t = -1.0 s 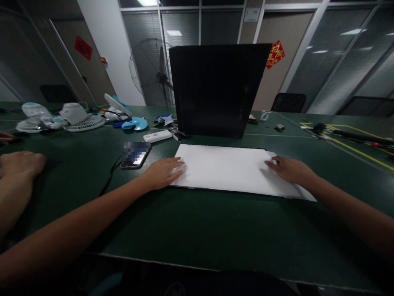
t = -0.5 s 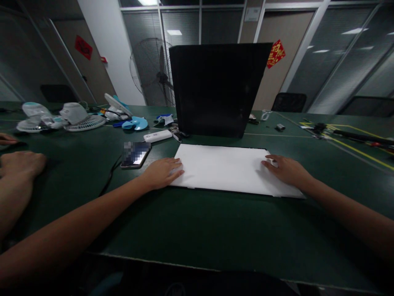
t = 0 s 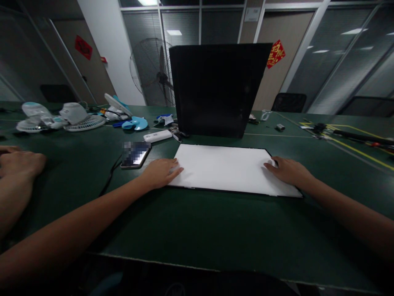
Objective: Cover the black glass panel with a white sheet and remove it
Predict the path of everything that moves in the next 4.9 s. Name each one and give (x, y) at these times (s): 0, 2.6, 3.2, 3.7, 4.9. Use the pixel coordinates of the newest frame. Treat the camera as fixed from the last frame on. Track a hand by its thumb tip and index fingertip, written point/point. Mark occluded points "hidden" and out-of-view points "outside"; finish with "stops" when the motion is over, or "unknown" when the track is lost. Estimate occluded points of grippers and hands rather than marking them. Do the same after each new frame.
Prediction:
black glass panel: (229, 172) (230, 166) (232, 165) (233, 165) hidden
white sheet: (227, 169) (229, 162) (230, 161) (233, 161) hidden
left hand: (182, 170)/(180, 165) (179, 175)/(180, 175) (182, 176)/(183, 177) (183, 178)/(186, 176) (178, 166)/(179, 159)
right hand: (265, 164)/(271, 160) (282, 159)/(280, 163) (249, 191)/(246, 178) (255, 182)/(245, 179) unknown

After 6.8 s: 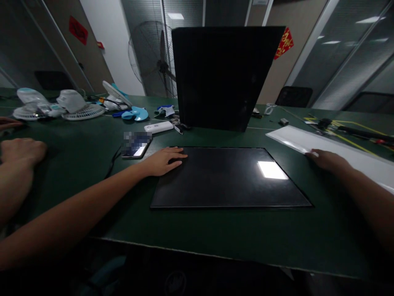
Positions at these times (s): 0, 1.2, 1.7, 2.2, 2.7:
black glass panel: (229, 176) (229, 176) (225, 173) (225, 171) (227, 166)
white sheet: (332, 154) (235, 165) (226, 171) (224, 168) (226, 164)
left hand: (181, 163)/(187, 156) (175, 148)/(175, 147) (177, 157)/(175, 146) (178, 156)/(177, 147) (180, 161)/(180, 147)
right hand: (305, 150)/(312, 156) (240, 195)/(231, 187) (240, 205)/(223, 195) (238, 202)/(220, 190) (238, 193)/(222, 182)

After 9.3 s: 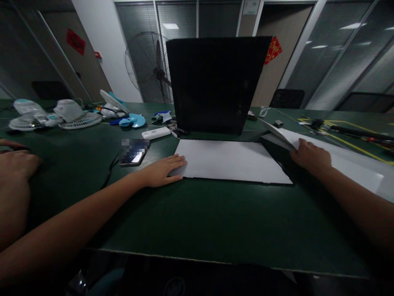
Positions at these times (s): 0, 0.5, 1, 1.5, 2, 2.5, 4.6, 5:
white sheet: (314, 150) (313, 153) (275, 150) (228, 159) (227, 157) (225, 157) stops
white sheet: hidden hidden (330, 155) (330, 155) (330, 155) (330, 155) hidden (246, 154)
right hand: (294, 149)/(300, 143) (294, 154)/(297, 156) (268, 162)/(270, 161) (248, 179)/(239, 174) (249, 177)/(239, 171) (247, 178)/(236, 173) unknown

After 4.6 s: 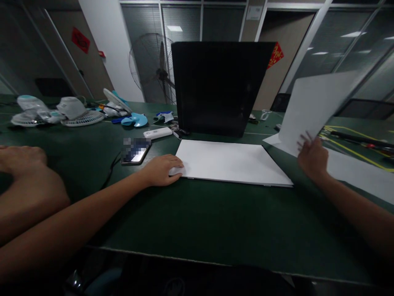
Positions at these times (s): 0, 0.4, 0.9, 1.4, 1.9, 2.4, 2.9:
white sheet: hidden (248, 157) (233, 161) (231, 161) (229, 161) stops

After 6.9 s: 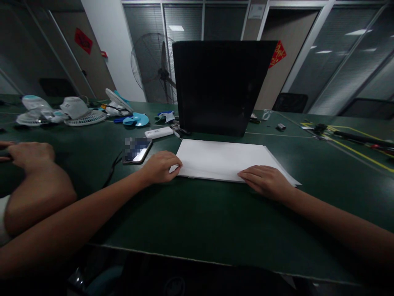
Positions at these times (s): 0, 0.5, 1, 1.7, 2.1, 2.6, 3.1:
black glass panel: hidden hidden hidden hidden hidden (228, 164) (234, 157)
left hand: (179, 168)/(181, 168) (177, 170)/(178, 169) (176, 172)/(179, 169) (184, 176)/(183, 157) (185, 177)/(181, 154) stops
right hand: (248, 181)/(239, 176) (248, 181)/(239, 178) (247, 182)/(238, 179) (254, 165)/(252, 158) (265, 159)/(272, 155) (271, 156)/(271, 156) (289, 149)/(284, 142)

